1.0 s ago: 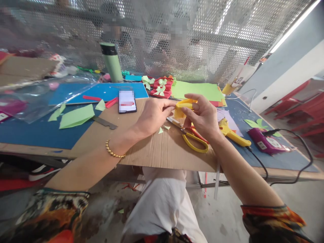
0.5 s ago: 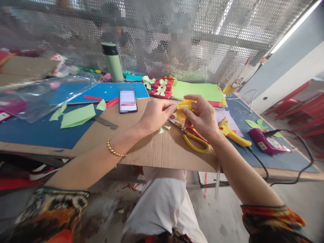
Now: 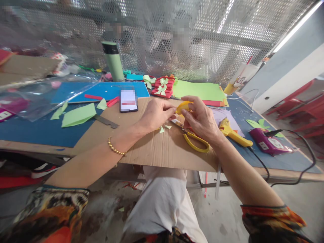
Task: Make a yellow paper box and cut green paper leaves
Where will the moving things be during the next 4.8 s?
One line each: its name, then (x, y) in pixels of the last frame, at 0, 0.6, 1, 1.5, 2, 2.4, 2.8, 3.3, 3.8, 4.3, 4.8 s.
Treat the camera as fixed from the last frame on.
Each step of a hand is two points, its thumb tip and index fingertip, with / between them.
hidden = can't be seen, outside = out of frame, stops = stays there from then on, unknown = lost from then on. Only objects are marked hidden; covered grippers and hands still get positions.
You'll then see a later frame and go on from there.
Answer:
left hand: (178, 109)/(179, 115) (180, 112)/(177, 117) (178, 114)/(176, 118) (179, 113)/(176, 118) (178, 115)/(176, 119) (175, 114)/(179, 118) (175, 111)/(176, 117) (179, 118)/(182, 111) (178, 115)/(181, 105) (175, 110)/(176, 97) (173, 109)/(174, 98)
right hand: (177, 109)/(179, 102) (174, 113)/(176, 104) (174, 113)/(177, 104) (176, 114)/(175, 105) (178, 115)/(175, 105) (177, 116)/(172, 101) (175, 116)/(171, 98) (182, 118)/(174, 95) (183, 112)/(175, 94) (199, 96)/(198, 87) (189, 113)/(183, 95)

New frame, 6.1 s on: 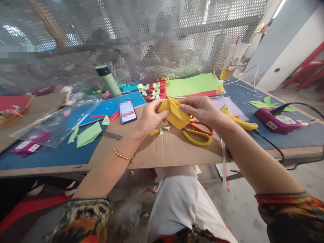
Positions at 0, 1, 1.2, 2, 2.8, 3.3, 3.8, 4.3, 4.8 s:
yellow folded paper box: (174, 113) (175, 115) (175, 116) (177, 120) stops
left hand: (169, 112)/(171, 104) (178, 111)/(173, 105) (178, 111)/(173, 105) (177, 116)/(176, 105) (179, 115)/(177, 106) (180, 113)/(175, 106) (176, 111)/(173, 104) stops
right hand: (174, 107)/(171, 108) (176, 109)/(172, 112) (176, 110)/(170, 110) (172, 116)/(172, 115) (169, 115)/(177, 117) (169, 108)/(177, 120) (175, 110)/(172, 112) (173, 116)/(176, 115) (170, 115)/(176, 115)

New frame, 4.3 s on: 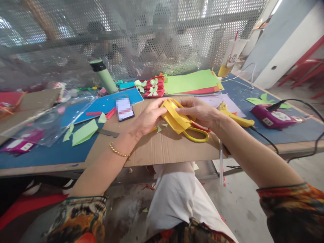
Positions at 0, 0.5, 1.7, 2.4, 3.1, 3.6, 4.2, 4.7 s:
yellow folded paper box: (175, 116) (174, 115) (172, 112) (171, 114) (163, 107) (164, 107) (167, 109) (171, 114)
left hand: (170, 110)/(174, 102) (172, 110)/(174, 103) (174, 107)/(170, 101) (174, 106)/(171, 102) (164, 99)/(159, 92) (165, 101)/(162, 94) (169, 105)/(165, 96) (176, 109)/(172, 98)
right hand: (171, 113)/(174, 112) (168, 112)/(174, 112) (172, 105)/(175, 111) (171, 115)/(176, 115) (169, 113)/(176, 116) (170, 113)/(180, 116) (168, 111)/(178, 113) (169, 108)/(176, 111)

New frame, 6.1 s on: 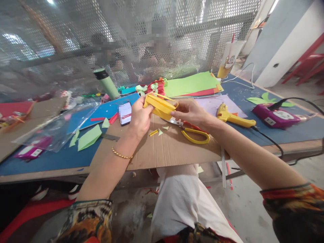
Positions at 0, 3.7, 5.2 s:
yellow folded paper box: (160, 107) (168, 109) (172, 107)
left hand: (158, 101)/(154, 96) (162, 110)/(162, 90) (160, 109)/(159, 105)
right hand: (165, 115)/(170, 115) (170, 106)/(172, 99) (172, 109)/(178, 105)

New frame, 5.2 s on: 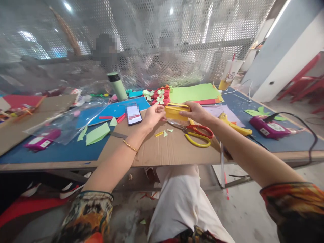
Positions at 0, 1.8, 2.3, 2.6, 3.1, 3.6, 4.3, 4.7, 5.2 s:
left hand: (165, 113)/(164, 109) (161, 115)/(164, 110) (164, 111)/(164, 105) (165, 114)/(166, 108) (163, 117)/(165, 113) (163, 120)/(167, 112) (165, 114)/(168, 108) stops
right hand: (177, 114)/(182, 111) (182, 112)/(180, 109) (181, 103)/(180, 106) (177, 107)/(177, 111) (176, 108)/(175, 108) (177, 110)/(172, 107) (174, 108)/(172, 108) (172, 108)/(170, 109) (175, 112)/(171, 109)

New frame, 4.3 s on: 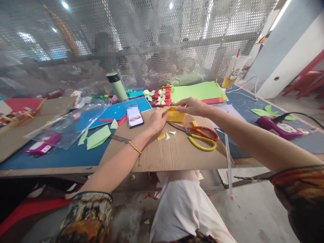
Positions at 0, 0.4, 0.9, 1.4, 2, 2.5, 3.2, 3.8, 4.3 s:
left hand: (166, 114)/(170, 108) (166, 115)/(169, 111) (164, 114)/(166, 110) (165, 117)/(168, 113) (162, 118)/(167, 116) (163, 117)/(167, 116) (163, 115)/(167, 115) (164, 116)/(168, 116) (165, 115)/(166, 114)
right hand: (176, 108)/(174, 108) (174, 109)/(172, 109) (177, 112)/(173, 109) (177, 112)/(174, 110) (179, 112)/(173, 110) (176, 115)/(173, 109) (176, 113)/(173, 111) (177, 113)/(170, 109) (174, 112)/(169, 112)

